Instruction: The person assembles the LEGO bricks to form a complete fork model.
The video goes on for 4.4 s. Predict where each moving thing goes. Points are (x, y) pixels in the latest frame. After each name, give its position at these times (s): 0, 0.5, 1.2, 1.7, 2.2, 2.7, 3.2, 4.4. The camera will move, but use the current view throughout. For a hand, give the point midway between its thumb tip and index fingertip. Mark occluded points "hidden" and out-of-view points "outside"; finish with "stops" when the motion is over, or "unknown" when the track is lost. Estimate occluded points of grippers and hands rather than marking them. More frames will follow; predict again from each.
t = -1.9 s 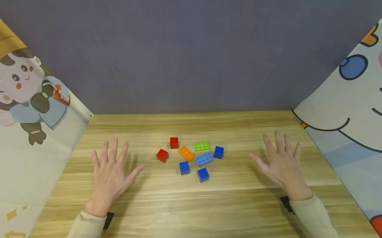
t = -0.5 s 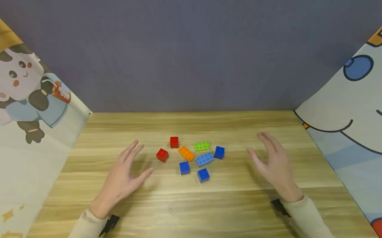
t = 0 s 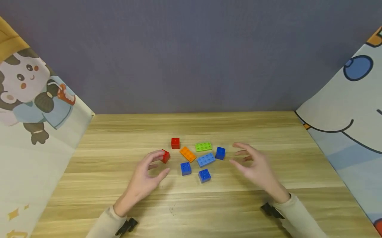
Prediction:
blue square brick: (186, 169) (186, 169) (186, 169) (186, 167) (187, 168) (188, 170) (190, 172) (192, 174)
blue square brick: (205, 176) (205, 176) (205, 176) (203, 175) (203, 175) (205, 174) (204, 170) (197, 167)
left hand: (167, 163) (179, 165) (186, 166) (187, 169) (188, 171) (189, 173) (191, 173) (192, 176)
right hand: (235, 154) (219, 165) (207, 172) (205, 178) (205, 177) (206, 175) (207, 170) (199, 169)

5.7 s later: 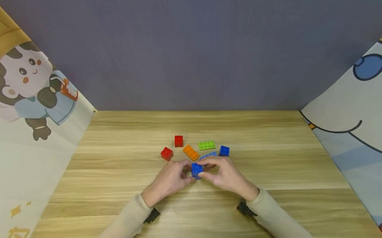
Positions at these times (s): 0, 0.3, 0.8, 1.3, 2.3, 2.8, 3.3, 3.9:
blue square brick: (196, 175) (197, 175) (197, 176) (197, 177) (197, 176) (194, 175) (187, 174) (176, 170)
blue square brick: (197, 169) (197, 169) (197, 170) (197, 170) (197, 170) (194, 168) (186, 167) (175, 163)
left hand: (196, 176) (196, 176) (198, 172) (197, 171) (197, 172) (194, 169) (187, 168) (175, 165)
right hand: (198, 172) (198, 172) (198, 172) (198, 171) (199, 171) (205, 168) (208, 162) (213, 152)

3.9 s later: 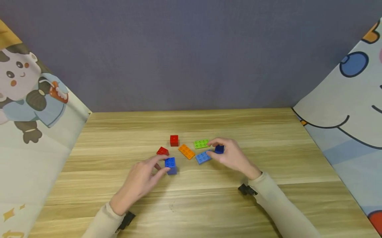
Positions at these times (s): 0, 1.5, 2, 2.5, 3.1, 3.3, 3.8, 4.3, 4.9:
blue square brick: (171, 170) (146, 162) stops
blue square brick: (170, 163) (144, 157) stops
left hand: (170, 165) (141, 158) (140, 158) (140, 156) (147, 157) (154, 159) (174, 164) (183, 163) (187, 160)
right hand: (208, 151) (207, 142) (206, 143) (206, 144) (206, 144) (207, 144) stops

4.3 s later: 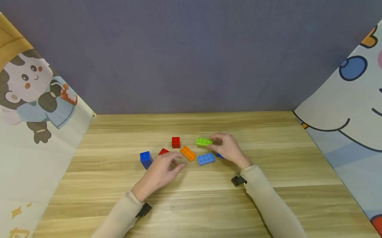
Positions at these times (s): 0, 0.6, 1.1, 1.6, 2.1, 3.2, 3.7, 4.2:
lime green flat brick: (204, 142) (205, 142) (206, 143) (207, 145) (208, 150) (209, 167) (209, 171) (208, 173)
orange flat brick: (188, 153) (188, 153) (188, 153) (189, 154) (189, 154) (187, 158) (186, 168) (188, 172)
left hand: (185, 163) (188, 161) (190, 158) (191, 157) (193, 156) (189, 159) (188, 169) (189, 173)
right hand: (209, 143) (211, 145) (211, 146) (213, 148) (215, 153) (216, 168) (214, 171) (214, 174)

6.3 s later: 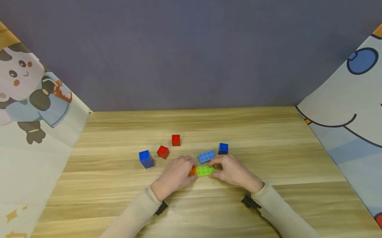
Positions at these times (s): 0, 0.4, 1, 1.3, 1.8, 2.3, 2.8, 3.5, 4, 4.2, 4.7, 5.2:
blue square brick: (223, 149) (223, 149) (223, 149) (223, 149) (223, 149) (223, 149) (223, 149) (223, 148) (221, 150) (221, 150) (216, 158) (212, 164)
right hand: (210, 173) (210, 174) (209, 172) (215, 161) (228, 145) (227, 148) (227, 149) (227, 149) (225, 150) (224, 150) (220, 157) (216, 166)

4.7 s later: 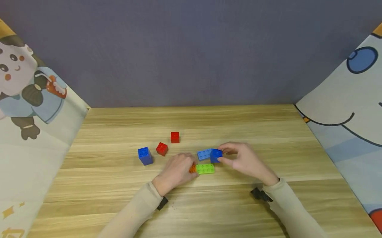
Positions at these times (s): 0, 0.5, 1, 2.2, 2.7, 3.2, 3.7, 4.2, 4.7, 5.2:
blue square brick: (216, 156) (212, 162) (212, 165) stops
left hand: (199, 172) (199, 172) (199, 172) (200, 172) (200, 172) (200, 172) (194, 172) (190, 172) stops
right hand: (219, 155) (215, 164) (215, 168) stops

